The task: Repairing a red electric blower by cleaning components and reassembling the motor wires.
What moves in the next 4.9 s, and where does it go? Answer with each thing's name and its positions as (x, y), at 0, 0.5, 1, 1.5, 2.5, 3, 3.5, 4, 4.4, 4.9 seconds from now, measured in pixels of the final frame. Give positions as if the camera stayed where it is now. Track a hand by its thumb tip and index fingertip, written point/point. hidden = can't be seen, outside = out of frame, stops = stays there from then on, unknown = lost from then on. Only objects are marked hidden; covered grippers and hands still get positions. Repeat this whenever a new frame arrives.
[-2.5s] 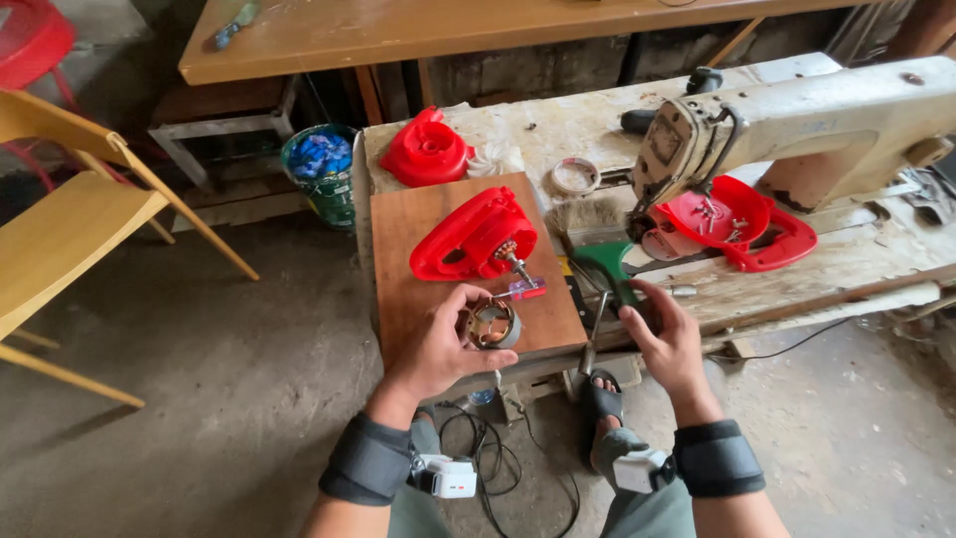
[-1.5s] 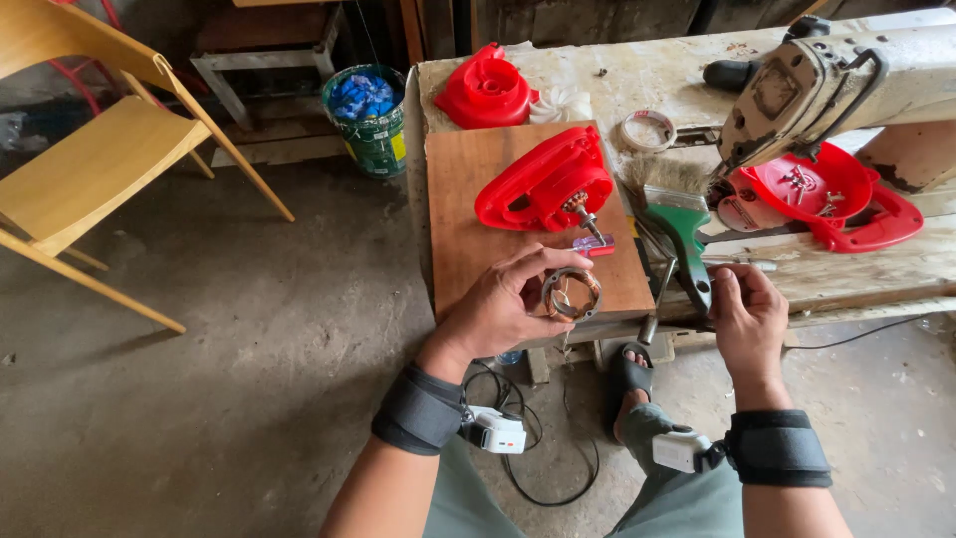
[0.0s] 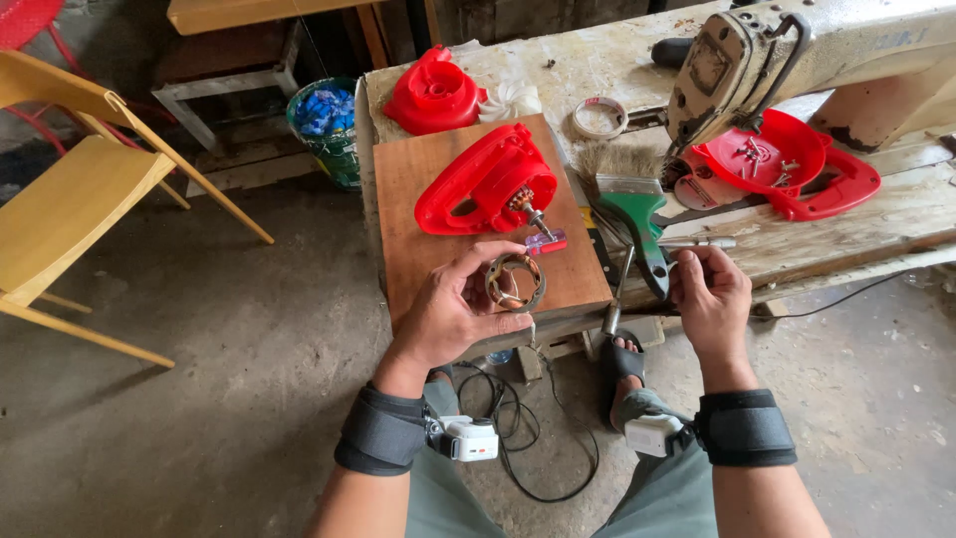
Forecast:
motor stator with copper coils and white wires: (515, 282) (512, 283) (504, 277) (503, 273) (478, 267) (481, 272) (494, 273) (521, 269) (530, 265) (495, 263)
left hand: (532, 325)/(523, 254) (531, 324)/(518, 256) (519, 312)/(506, 255) (513, 301)/(505, 263) (448, 249)/(498, 285) (453, 249)/(498, 280) (489, 281)/(510, 270) (486, 270)/(519, 261) (500, 297)/(507, 231) (493, 294)/(498, 251)
right hand: (685, 252)/(674, 260) (685, 251)/(674, 259) (685, 251)/(674, 260) (685, 251)/(674, 260) (685, 247)/(676, 256) (683, 248)/(673, 260) (511, 291)/(526, 260) (534, 277)/(537, 250) (542, 276)/(532, 259) (545, 299)/(530, 292)

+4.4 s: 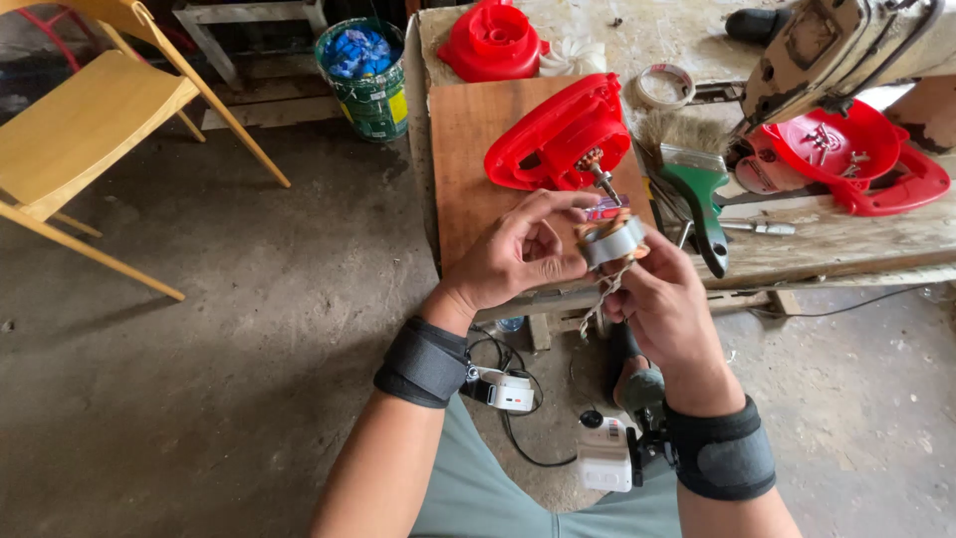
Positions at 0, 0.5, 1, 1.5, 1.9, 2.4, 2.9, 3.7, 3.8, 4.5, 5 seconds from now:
motor stator with copper coils and white wires: (612, 241) (574, 235) (560, 240) (559, 234) (568, 231) (553, 235) (565, 226) stops
left hand: (584, 270)/(595, 202) (576, 265)/(580, 222) (564, 235)/(573, 235) (566, 235)/(568, 228) (593, 253)/(580, 199) (554, 259)/(571, 201) (562, 263)/(579, 222) (630, 419)/(623, 396) (633, 413)/(628, 393) (640, 379)/(641, 380) (662, 397)/(663, 396)
right hand: (619, 253)/(608, 234) (622, 277)/(604, 268) (649, 298)/(643, 292) (711, 312)/(703, 310) (749, 333)/(716, 315) (642, 396)/(624, 363) (633, 379)/(618, 367) (662, 388)/(642, 379) (673, 395)/(653, 380) (675, 413)/(676, 398) (673, 415)/(668, 400)

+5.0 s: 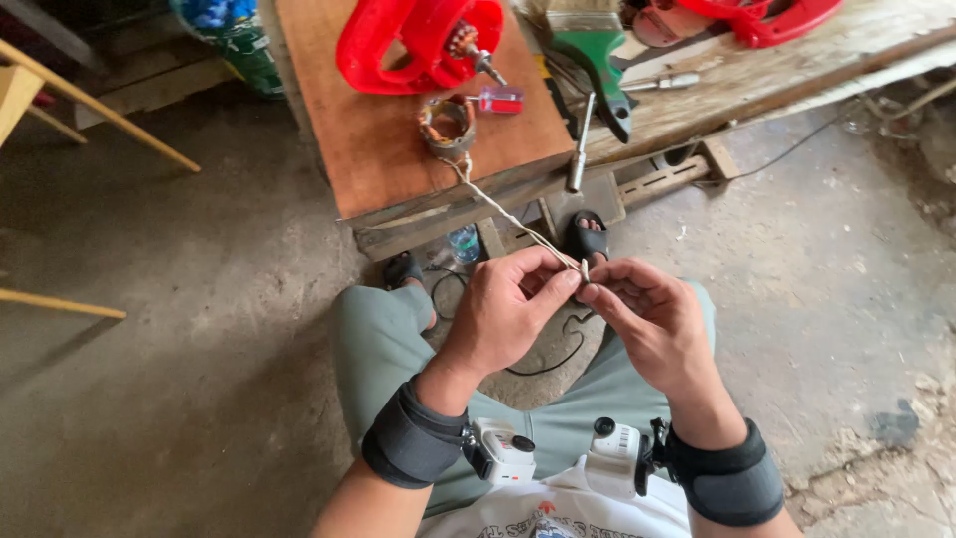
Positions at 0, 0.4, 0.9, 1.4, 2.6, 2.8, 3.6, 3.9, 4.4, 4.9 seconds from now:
motor stator with copper coils and white wires: (447, 126) (451, 133) (449, 137) (454, 138) (448, 165) (446, 168) (456, 157) stops
red blower housing with handle and rotor: (418, 39) (418, 39) (418, 39) (418, 39) (426, 62) (438, 76) (446, 59) stops
left hand: (573, 276)/(577, 276) (570, 273)/(565, 268) (590, 282)/(579, 281) (564, 256)/(557, 260) (420, 92)/(402, 61) (423, 98)/(419, 94) (606, 271)/(622, 246) (607, 271)/(601, 256) (610, 267)/(599, 259) (625, 266)/(631, 251)
right hand: (596, 292)/(590, 280) (613, 291)/(608, 282) (603, 299)/(599, 290) (620, 289)/(616, 284) (632, 287)/(634, 283) (626, 288)/(628, 289) (629, 292)/(631, 277) (631, 296)/(633, 287) (627, 297)/(632, 286) (637, 288)/(639, 282)

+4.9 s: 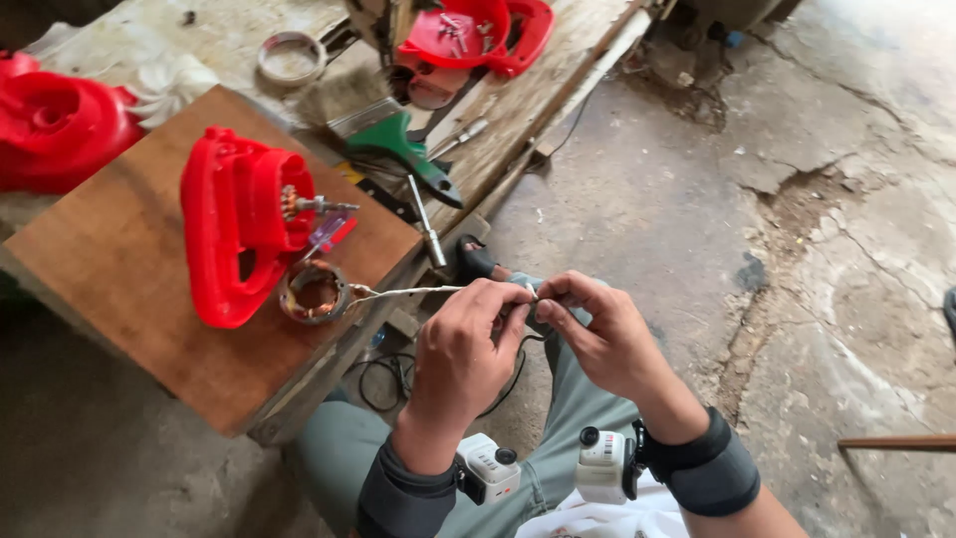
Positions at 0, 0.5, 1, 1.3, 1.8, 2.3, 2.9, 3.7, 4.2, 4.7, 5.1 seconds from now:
motor stator with copper coils and white wires: (314, 291) (325, 295) (326, 296) (328, 299) (328, 284) (328, 270) (327, 281) (301, 286) (323, 280) (326, 288) (323, 293)
left hand: (525, 305)/(522, 289) (541, 299)/(529, 290) (529, 296)/(517, 285) (493, 298)/(483, 290) (433, 297)/(426, 301) (423, 292)/(415, 299) (461, 292)/(446, 294) (372, 301)/(361, 294) (374, 318)/(366, 314) (267, 289)/(207, 270) (218, 293)/(130, 259)
right hand: (542, 306)/(540, 298) (547, 307)/(548, 296) (540, 309)/(544, 299) (524, 305)/(521, 295) (485, 294)/(477, 288) (465, 300)/(457, 295) (482, 300)/(477, 285) (482, 286)/(480, 279) (474, 295)/(476, 289) (475, 303)/(475, 294) (468, 310)/(471, 301)

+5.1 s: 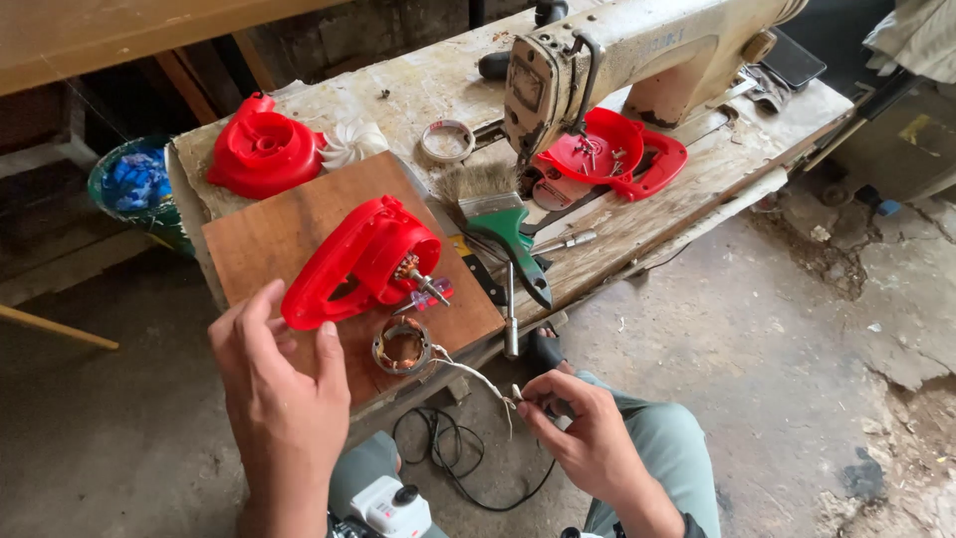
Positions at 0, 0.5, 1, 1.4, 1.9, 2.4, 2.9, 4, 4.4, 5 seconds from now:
motor stator with copper coils and white wires: (400, 345) (409, 334) (380, 322) (385, 341) (387, 339) (395, 339) (390, 343) (383, 342) (396, 337) (394, 340)
left hand: (324, 326)/(277, 281) (414, 359)/(396, 321) (387, 355)/(375, 340) (476, 398)/(469, 388) (547, 428)/(531, 417) (551, 427)/(539, 414) (524, 427)/(516, 395) (512, 422)/(493, 424) (525, 411)/(520, 397) (495, 411)/(489, 409)
right hand: (521, 408)/(526, 400) (528, 404)/(529, 392) (544, 385)/(535, 376) (550, 402)/(541, 393) (562, 417)/(560, 403) (565, 424)/(560, 413) (559, 415)/(553, 411) (551, 408)/(547, 400) (531, 416)/(529, 401) (600, 344)/(595, 333)

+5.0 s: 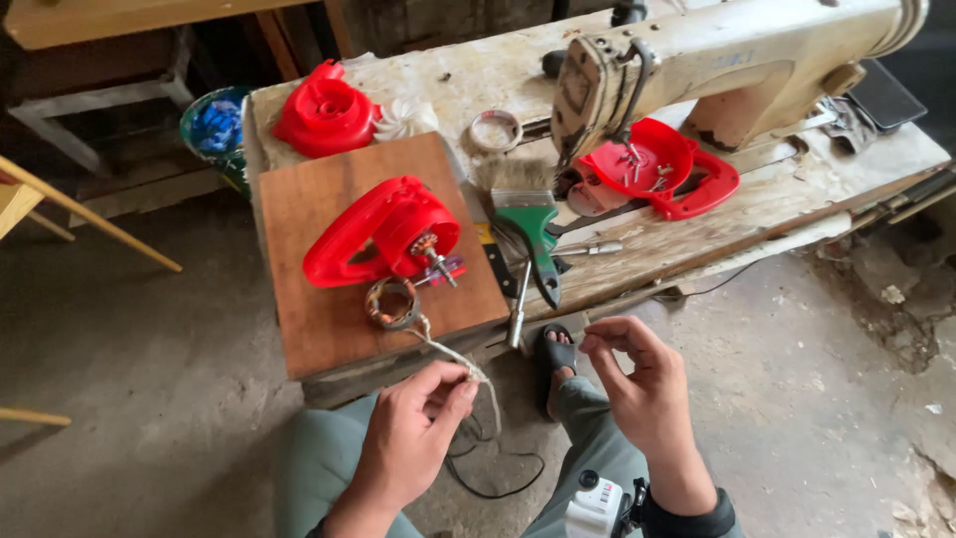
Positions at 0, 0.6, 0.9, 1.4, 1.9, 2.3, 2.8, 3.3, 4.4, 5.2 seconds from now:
motor stator with copper coils and white wires: (393, 303) (378, 308) (389, 308) (376, 308) (393, 319) (371, 322) (392, 308) (376, 296) (375, 303) (387, 303)
left hand: (473, 387)/(469, 384) (480, 406)/(472, 419) (492, 417)/(472, 426) (486, 424)/(487, 423) (490, 424)/(485, 432) (470, 403)/(466, 399) (431, 375)/(425, 375) (442, 382)/(437, 379) (534, 383)/(530, 373) (535, 375)/(546, 360)
right hand: (591, 345)/(588, 333) (498, 422)/(493, 402) (500, 432)/(487, 406) (507, 424)/(502, 405) (510, 419)/(515, 401) (503, 403)/(500, 389) (448, 387)/(447, 361) (467, 378)/(467, 357) (542, 384)/(542, 368) (577, 374)/(571, 362)

